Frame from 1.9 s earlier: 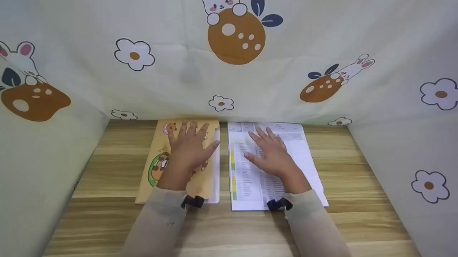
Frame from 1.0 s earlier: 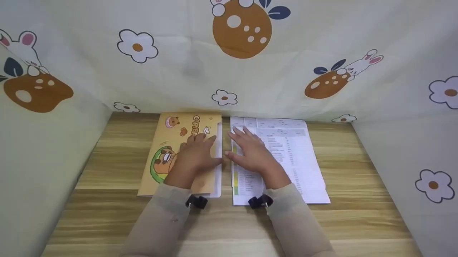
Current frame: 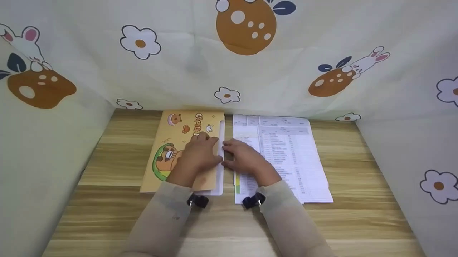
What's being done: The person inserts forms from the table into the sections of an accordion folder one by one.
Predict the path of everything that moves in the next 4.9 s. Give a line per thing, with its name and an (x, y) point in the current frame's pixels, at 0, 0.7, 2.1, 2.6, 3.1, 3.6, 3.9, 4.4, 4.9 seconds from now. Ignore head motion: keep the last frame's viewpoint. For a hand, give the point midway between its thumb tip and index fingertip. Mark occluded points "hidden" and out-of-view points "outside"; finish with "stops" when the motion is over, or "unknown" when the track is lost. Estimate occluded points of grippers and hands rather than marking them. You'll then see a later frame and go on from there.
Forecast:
left hand: (217, 150) (219, 147) (217, 139) (215, 131) (210, 126) (196, 120) (189, 116) (185, 116) (184, 116)

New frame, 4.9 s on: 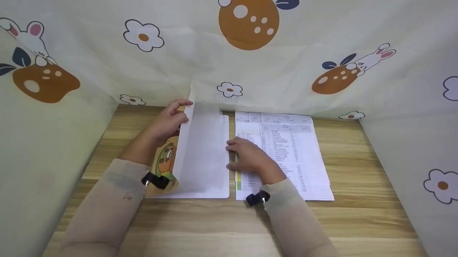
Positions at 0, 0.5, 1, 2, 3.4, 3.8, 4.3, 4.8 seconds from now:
right hand: (224, 159) (224, 159) (225, 158) (272, 148) (308, 154) (309, 154) (317, 152) (319, 152)

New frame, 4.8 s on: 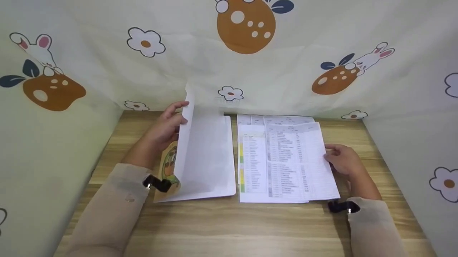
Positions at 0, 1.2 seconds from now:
white form with gray table: (298, 161) (273, 134)
right hand: (322, 153) (302, 125)

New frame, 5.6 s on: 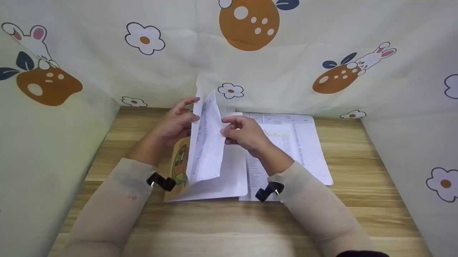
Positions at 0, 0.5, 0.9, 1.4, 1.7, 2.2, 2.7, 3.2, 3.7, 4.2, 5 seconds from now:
white form with yellow-green stripe: (270, 160) (270, 160) (270, 160) (270, 160) (270, 160) (270, 160) (270, 160) (271, 160) (272, 159) (278, 152) (283, 137)
right hand: (218, 129) (222, 128) (218, 131) (241, 128) (264, 130) (286, 138) (287, 151) (288, 154) (293, 150) (301, 143) (309, 128)

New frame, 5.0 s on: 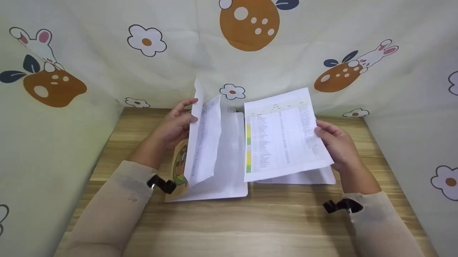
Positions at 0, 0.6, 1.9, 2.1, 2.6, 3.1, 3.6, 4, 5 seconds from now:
white form with yellow-green stripe: (284, 136) (272, 131) (244, 138) (240, 139) (230, 141) (225, 144) (223, 146) stops
right hand: (311, 127) (301, 122) (275, 126) (269, 127) (257, 129) (243, 134) (232, 137) (228, 139) (259, 137)

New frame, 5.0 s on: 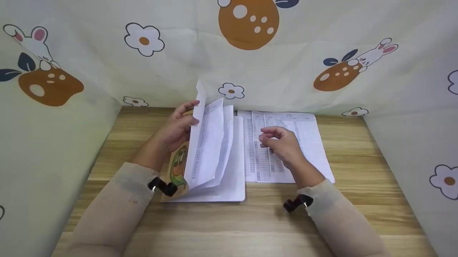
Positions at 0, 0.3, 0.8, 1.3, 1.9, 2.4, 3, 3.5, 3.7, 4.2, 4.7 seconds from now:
white form with gray table: (296, 146) (296, 146) (296, 146) (296, 146) (296, 146) (296, 147) (298, 144) (292, 143) (287, 144) (279, 139) (267, 139)
right hand: (258, 137) (274, 136) (300, 136) (311, 135) (313, 141) (320, 139) (322, 139) (314, 138) (310, 138) (303, 134) (295, 134)

